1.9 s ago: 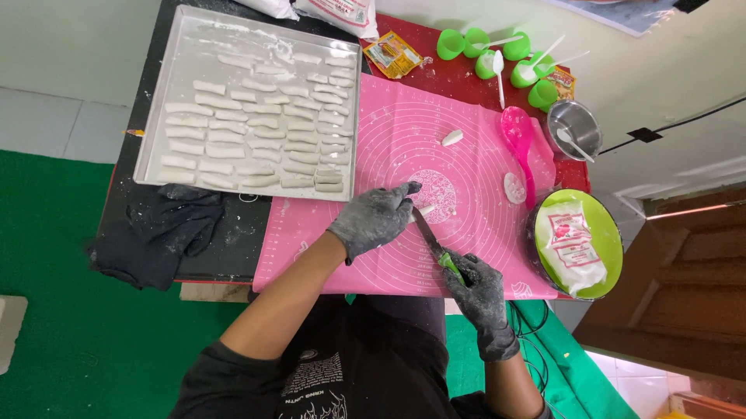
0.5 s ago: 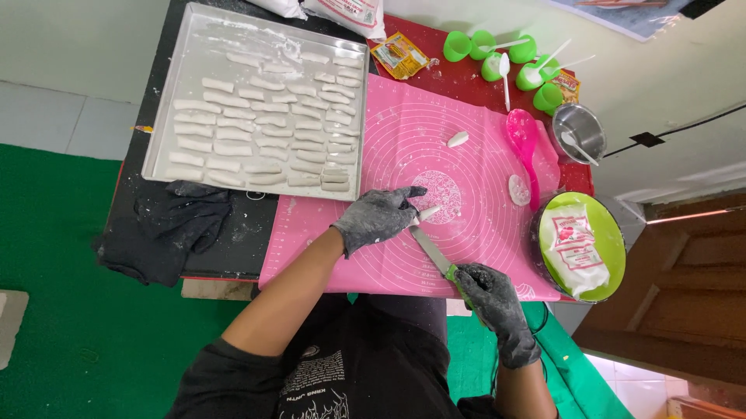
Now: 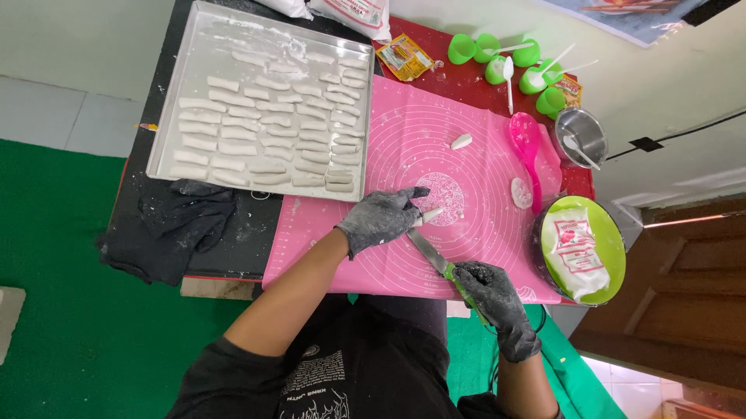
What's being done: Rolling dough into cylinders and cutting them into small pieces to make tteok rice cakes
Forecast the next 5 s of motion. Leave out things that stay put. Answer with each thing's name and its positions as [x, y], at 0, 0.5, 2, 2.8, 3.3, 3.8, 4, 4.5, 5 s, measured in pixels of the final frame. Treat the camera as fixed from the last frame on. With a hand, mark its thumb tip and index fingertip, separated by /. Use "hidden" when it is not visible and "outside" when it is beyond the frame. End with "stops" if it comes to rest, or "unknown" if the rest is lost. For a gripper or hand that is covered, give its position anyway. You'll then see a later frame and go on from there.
green-handled knife: [442, 264] [447, 264] [361, 105] [306, 72] [298, 65] [282, 63] [276, 62] [275, 73] [277, 69]
small white dough piece: [415, 222] [413, 223] [302, 73] [251, 64] [249, 65] [240, 70] [243, 76] stops
left hand: [421, 217]/[432, 199] [423, 197]/[431, 193] [103, 7]/[119, 14] [178, 55]/[170, 38] [177, 62]/[165, 42] [179, 62]/[170, 43] stops
right hand: [460, 271]/[452, 272] [464, 272]/[458, 272] [374, 100]/[370, 105] [314, 71]/[313, 69] [305, 65]/[309, 63] [295, 70]/[307, 69] [289, 65]/[301, 65] [283, 77]/[298, 75] [286, 72]/[303, 72]

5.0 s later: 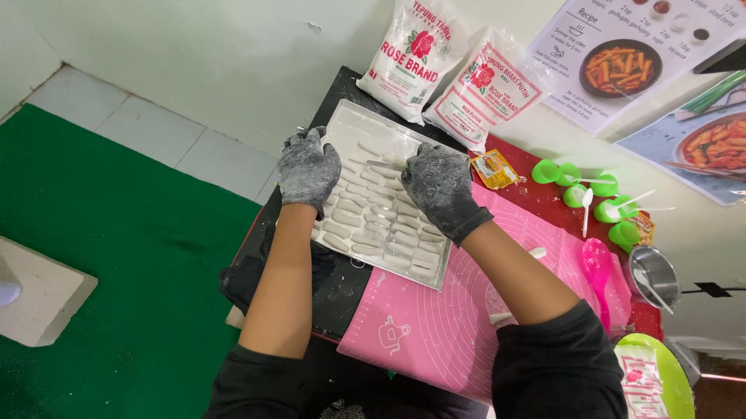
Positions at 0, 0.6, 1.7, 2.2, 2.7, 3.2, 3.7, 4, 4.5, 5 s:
green-handled knife: [399, 166] [423, 162] [547, 361] [546, 365] [567, 356] [551, 315] [540, 313] stops
left hand: [327, 145]/[321, 130] [329, 146]/[325, 131] [496, 281]/[516, 256] [505, 348]/[510, 299] [502, 355]/[510, 307] [506, 358]/[512, 309] [505, 361]/[511, 311] stops
right hand: [406, 171]/[418, 172] [435, 169]/[441, 168] [554, 386]/[562, 363] [552, 388]/[557, 367] [558, 367]/[540, 350] [550, 327]/[534, 317] [549, 321]/[531, 312] [550, 321]/[532, 309] [559, 330]/[535, 314] [540, 319]/[531, 309]

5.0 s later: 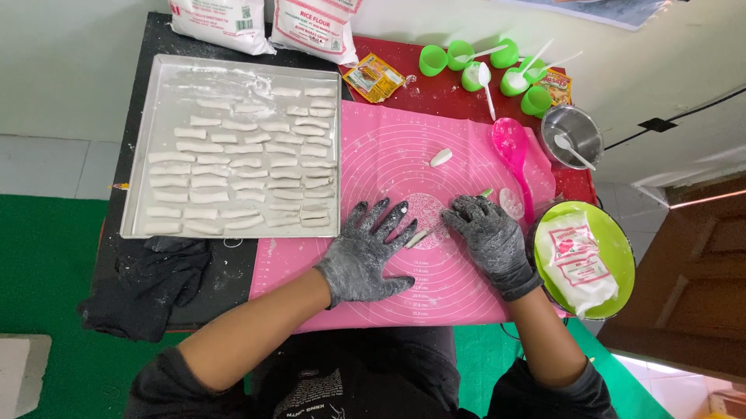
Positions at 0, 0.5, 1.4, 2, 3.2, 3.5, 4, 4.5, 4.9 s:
green-handled knife: [452, 216] [454, 217] [451, 221] [450, 221] [446, 279] [437, 285] [436, 282] [439, 281] [452, 281]
right hand: [453, 222]/[444, 215] [455, 222]/[445, 215] [455, 222]/[444, 215] [456, 223]/[445, 215] [459, 300]/[450, 272] [444, 307]/[440, 276] [445, 308]/[439, 276] [446, 304]/[442, 273] [468, 301]/[457, 274]

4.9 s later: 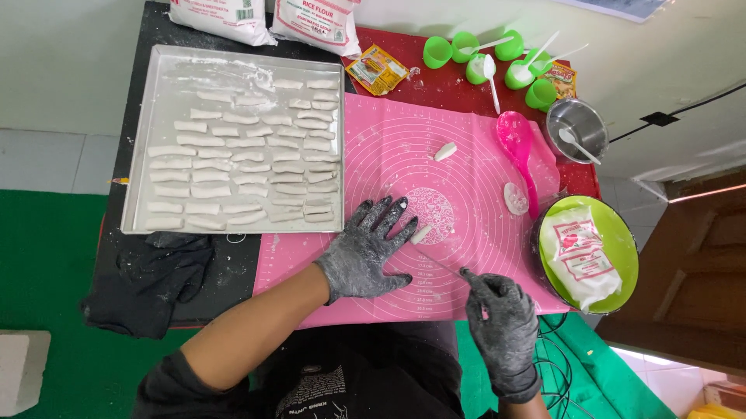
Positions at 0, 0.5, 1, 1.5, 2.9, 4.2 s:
green-handled knife: [458, 275] [453, 271] [465, 263] [464, 220] [480, 218] [462, 264]
right hand: [474, 295]/[463, 268] [464, 288]/[455, 261] [482, 274]/[460, 256] [476, 222]/[455, 216] [491, 234]/[475, 213] [475, 271]/[463, 252]

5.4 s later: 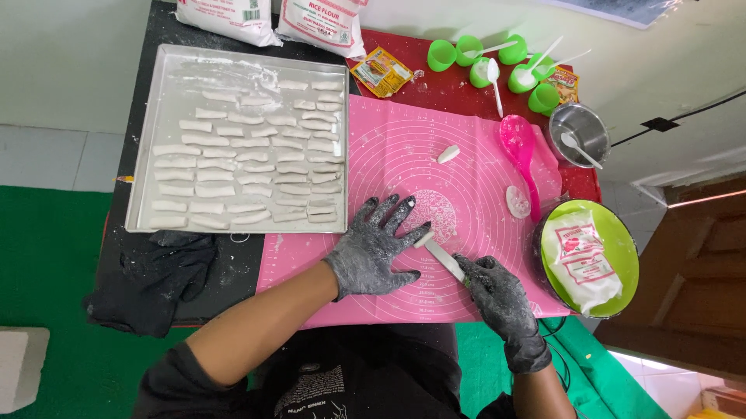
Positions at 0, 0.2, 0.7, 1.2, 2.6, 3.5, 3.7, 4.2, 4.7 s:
green-handled knife: [458, 271] [458, 272] [460, 274] [456, 277] [447, 255] [442, 257] [441, 258] [443, 263] [445, 263]
small white dough piece: [424, 239] [423, 239] [424, 241] [422, 241] [420, 218] [414, 216] [414, 217] [408, 218] [396, 189]
left hand: [418, 277]/[425, 227] [418, 277]/[425, 227] [416, 268]/[419, 223] [418, 246]/[407, 239] [429, 233]/[428, 203] [414, 222]/[415, 209] [413, 222]/[412, 212] [417, 222]/[412, 214] [390, 193]/[401, 188]
right hand: [470, 277]/[455, 258] [472, 277]/[456, 259] [474, 279]/[459, 260] [468, 280]/[452, 262] [466, 263]/[454, 245] [455, 264]/[447, 244] [454, 264]/[446, 245] [454, 270]/[442, 243] [459, 274]/[446, 247]

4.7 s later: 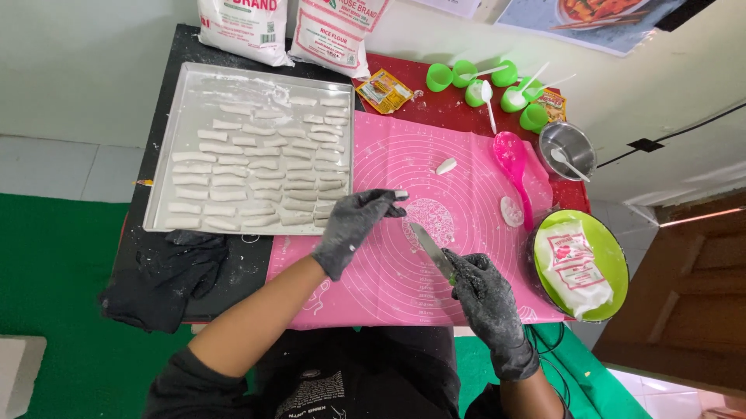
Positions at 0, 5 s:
small white dough piece: [399, 194] [210, 128]
left hand: [392, 198]/[403, 194] [207, 134]/[209, 122]

